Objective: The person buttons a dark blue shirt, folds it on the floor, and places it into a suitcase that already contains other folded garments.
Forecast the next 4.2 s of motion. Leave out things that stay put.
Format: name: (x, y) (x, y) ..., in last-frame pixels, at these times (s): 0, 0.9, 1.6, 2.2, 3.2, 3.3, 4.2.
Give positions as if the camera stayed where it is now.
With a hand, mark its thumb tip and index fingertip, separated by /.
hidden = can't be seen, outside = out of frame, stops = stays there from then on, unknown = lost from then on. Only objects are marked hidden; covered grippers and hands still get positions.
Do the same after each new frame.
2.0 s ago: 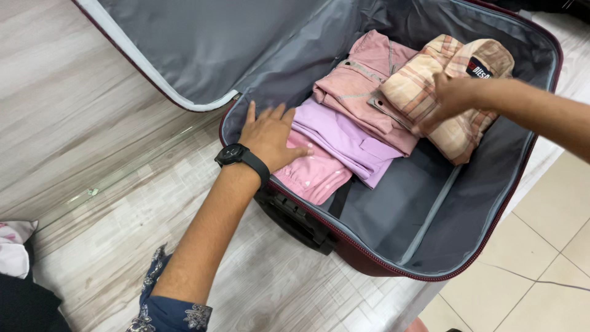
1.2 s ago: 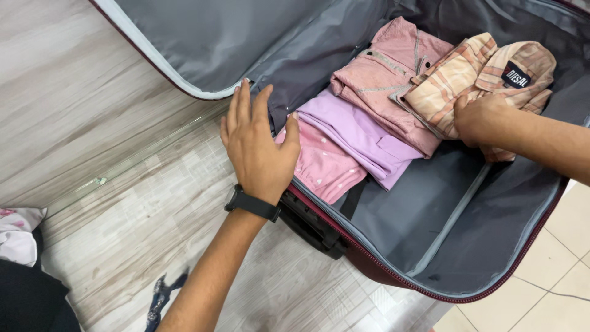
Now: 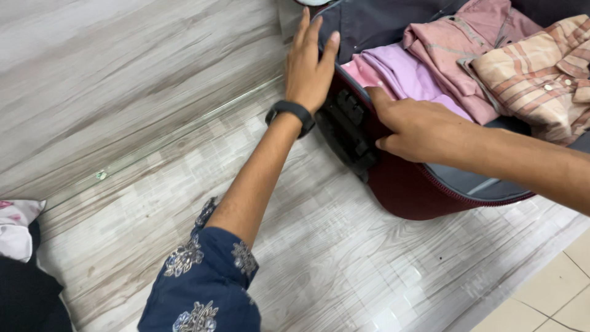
maroon suitcase: (470, 106) (190, 245) stops
dark blue shirt with floral trim: hidden outside outside hidden outside outside (255, 247)
left hand: (335, 39)/(320, 16) outside/(91, 283) outside outside outside outside (225, 295)/(180, 260)
right hand: (383, 144)/(380, 94) (274, 184)/(236, 139) outside outside (171, 277)/(174, 265) (228, 241)/(233, 238) (365, 159)/(356, 141)

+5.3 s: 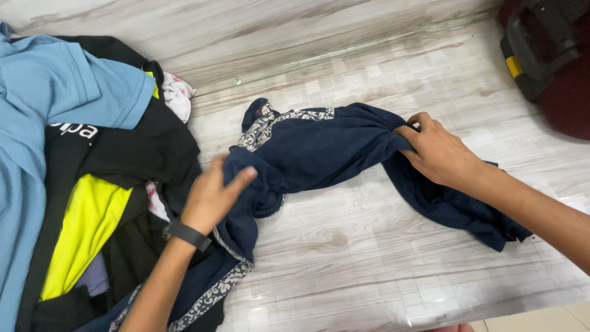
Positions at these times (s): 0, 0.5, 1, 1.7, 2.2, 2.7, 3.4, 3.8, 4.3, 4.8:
dark blue shirt with floral trim: (327, 152) (469, 104) (439, 67) (316, 212) (318, 196) (313, 182) (314, 184) (317, 186) (317, 188) (318, 192)
left hand: (254, 171)/(228, 153) (373, 93)/(350, 65) outside (291, 140)/(288, 124) (284, 131)/(288, 123) (287, 128)/(287, 124) (288, 129)/(287, 121) (290, 132)/(289, 124) stops
right hand: (401, 152)/(398, 131) outside/(579, 35) (512, 176)/(535, 177) (305, 141)/(307, 126) (300, 130)/(296, 120) (299, 128)/(299, 123) (296, 130)/(295, 124) (296, 132)/(296, 126) (297, 133)/(298, 127) (298, 137)/(297, 132)

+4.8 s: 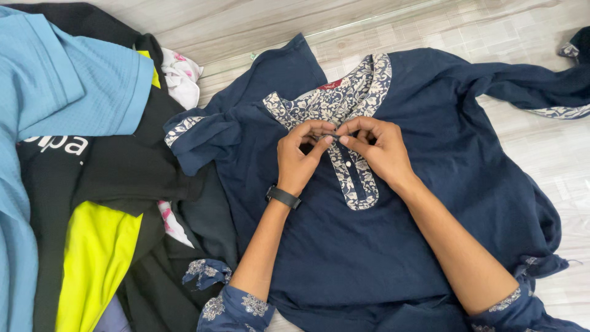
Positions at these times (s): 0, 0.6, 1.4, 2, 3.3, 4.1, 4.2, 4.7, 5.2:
dark blue shirt with floral trim: (376, 223) (376, 224) (376, 227) (376, 227) (378, 215) (373, 202) stops
left hand: (331, 137)/(332, 125) (324, 139)/(328, 129) (327, 139)/(323, 132) (329, 137)/(324, 131) (338, 147)/(327, 145) (330, 150)/(320, 148) (329, 152)/(320, 149) (323, 156)/(322, 148) (328, 142)/(332, 131)

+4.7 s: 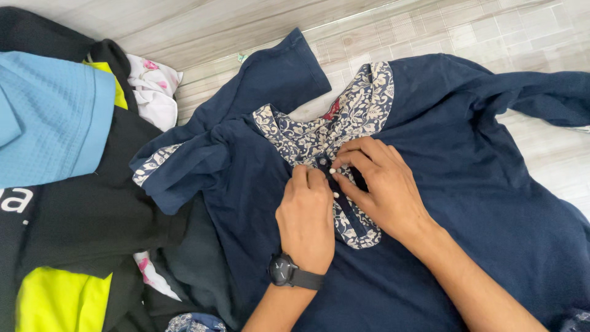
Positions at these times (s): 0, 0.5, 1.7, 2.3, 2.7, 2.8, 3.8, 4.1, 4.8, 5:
dark blue shirt with floral trim: (385, 253) (387, 249) (385, 249) (387, 250) (389, 249) (389, 249) (388, 250) (390, 250) (397, 275) (402, 276)
left hand: (323, 190)/(321, 181) (328, 174)/(332, 161) (324, 183)/(332, 171) (333, 170)/(329, 155) (328, 171)/(332, 161) (329, 170)/(333, 162) (336, 172)/(333, 160) (338, 173)/(334, 160) (343, 180)/(335, 168) (344, 183)/(336, 172)
right hand: (338, 178)/(338, 164) (344, 176)/(344, 159) (346, 176)/(345, 162) (346, 174)/(346, 162) (347, 173)/(347, 160) (346, 173)/(347, 161) (347, 171)/(343, 160) (346, 171)/(345, 162) (350, 176)/(349, 169) (356, 174)/(353, 167)

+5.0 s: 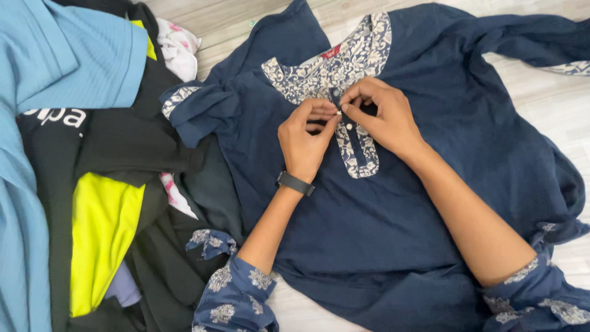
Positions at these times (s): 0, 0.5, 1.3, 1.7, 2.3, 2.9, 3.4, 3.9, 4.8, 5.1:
dark blue shirt with floral trim: (383, 196) (384, 197) (424, 212) (432, 212) (379, 145) (420, 211) (360, 219) outside (417, 105) (394, 138)
left hand: (337, 117)/(330, 107) (337, 107)/(331, 98) (423, 178)/(429, 133) (425, 185)/(445, 156) (315, 82)/(314, 60) (367, 215)/(353, 181) (369, 94)/(355, 68) unknown
right hand: (347, 108)/(345, 103) (344, 119)/(345, 102) (449, 96)/(467, 68) (444, 93)/(463, 61) (404, 93)/(389, 54) (501, 163)/(514, 106) (405, 242)/(413, 237) (510, 52)/outside (564, 239)/(545, 221) (551, 230)/(547, 210)

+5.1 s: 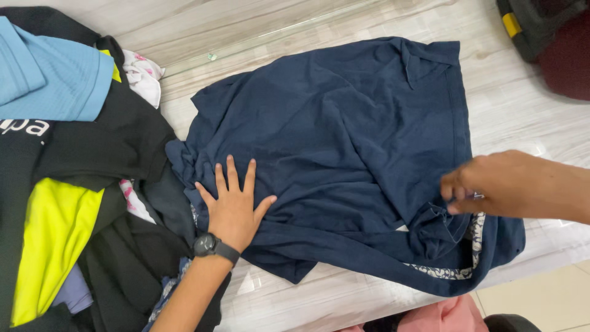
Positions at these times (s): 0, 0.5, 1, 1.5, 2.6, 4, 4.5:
dark blue shirt with floral trim: (336, 152) (328, 134) (352, 118) (356, 129) (352, 114) (366, 117) (332, 120)
left hand: (275, 195)/(252, 158) (321, 181)/(291, 137) (299, 136)/(289, 97) (349, 238)/(346, 176) (309, 161)/(305, 166) (211, 183)/(199, 185) (226, 200)/(211, 195)
right hand: (458, 217)/(456, 204) (411, 127)/(417, 79) (518, 103)/(483, 77) (481, 202)/(464, 166) (514, 113)/(508, 95) (414, 218)/(399, 182) (391, 186)/(399, 173)

